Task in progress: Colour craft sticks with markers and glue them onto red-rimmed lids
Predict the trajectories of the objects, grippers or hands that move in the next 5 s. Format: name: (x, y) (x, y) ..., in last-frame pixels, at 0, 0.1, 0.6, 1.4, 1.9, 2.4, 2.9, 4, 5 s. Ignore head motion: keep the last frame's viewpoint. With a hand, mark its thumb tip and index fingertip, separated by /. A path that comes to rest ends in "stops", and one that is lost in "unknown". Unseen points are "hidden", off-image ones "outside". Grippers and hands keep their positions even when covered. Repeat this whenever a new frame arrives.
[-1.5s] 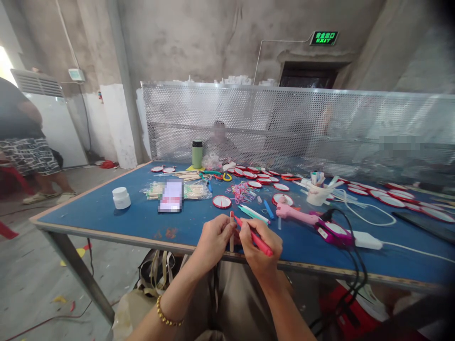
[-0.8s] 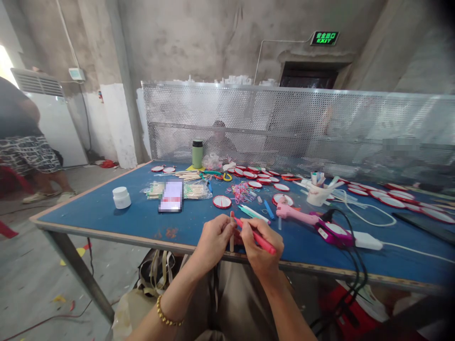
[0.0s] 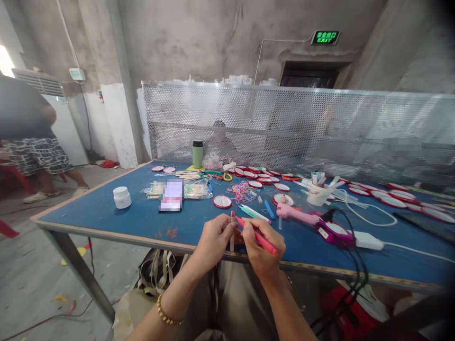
red marker: (258, 236) (257, 236) (255, 236) (256, 237) (255, 237) (255, 238) (256, 237) (255, 235) (270, 231)
right hand: (247, 223)/(242, 225) (247, 223)/(242, 226) (244, 223)/(238, 226) (245, 224)/(240, 226) (244, 224)/(239, 227) (244, 224)/(240, 228) (246, 223)/(241, 228) (245, 222)/(241, 225) (259, 217)/(254, 207)

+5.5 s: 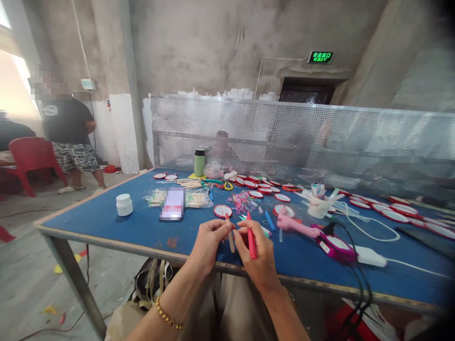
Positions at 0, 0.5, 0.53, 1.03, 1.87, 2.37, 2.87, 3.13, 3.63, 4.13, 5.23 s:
red marker: (251, 236) (258, 237) (258, 237) (317, 226) (261, 216) (256, 218) stops
blue marker: (269, 220) (269, 220) (269, 220) (269, 220) (269, 220) (269, 220) (276, 215) (280, 212) (290, 204) (274, 237) (266, 241)
left hand: (236, 224)/(235, 230) (242, 227)/(241, 232) (242, 227)/(240, 231) (240, 226)/(239, 229) (240, 228)/(242, 237) (241, 230)/(242, 240) (240, 232)/(242, 239) (239, 233)/(242, 237) (240, 231)/(240, 238) (240, 230)/(243, 237) (240, 229)/(241, 240)
right hand: (236, 231)/(238, 228) (236, 234)/(239, 231) (236, 234)/(238, 231) (298, 228)/(284, 216) (264, 217)/(266, 218) (267, 202)/(273, 204) (257, 211)/(260, 205) (259, 208)/(262, 204) (289, 201)/(283, 195) (257, 219)/(254, 219) (251, 228)/(247, 230)

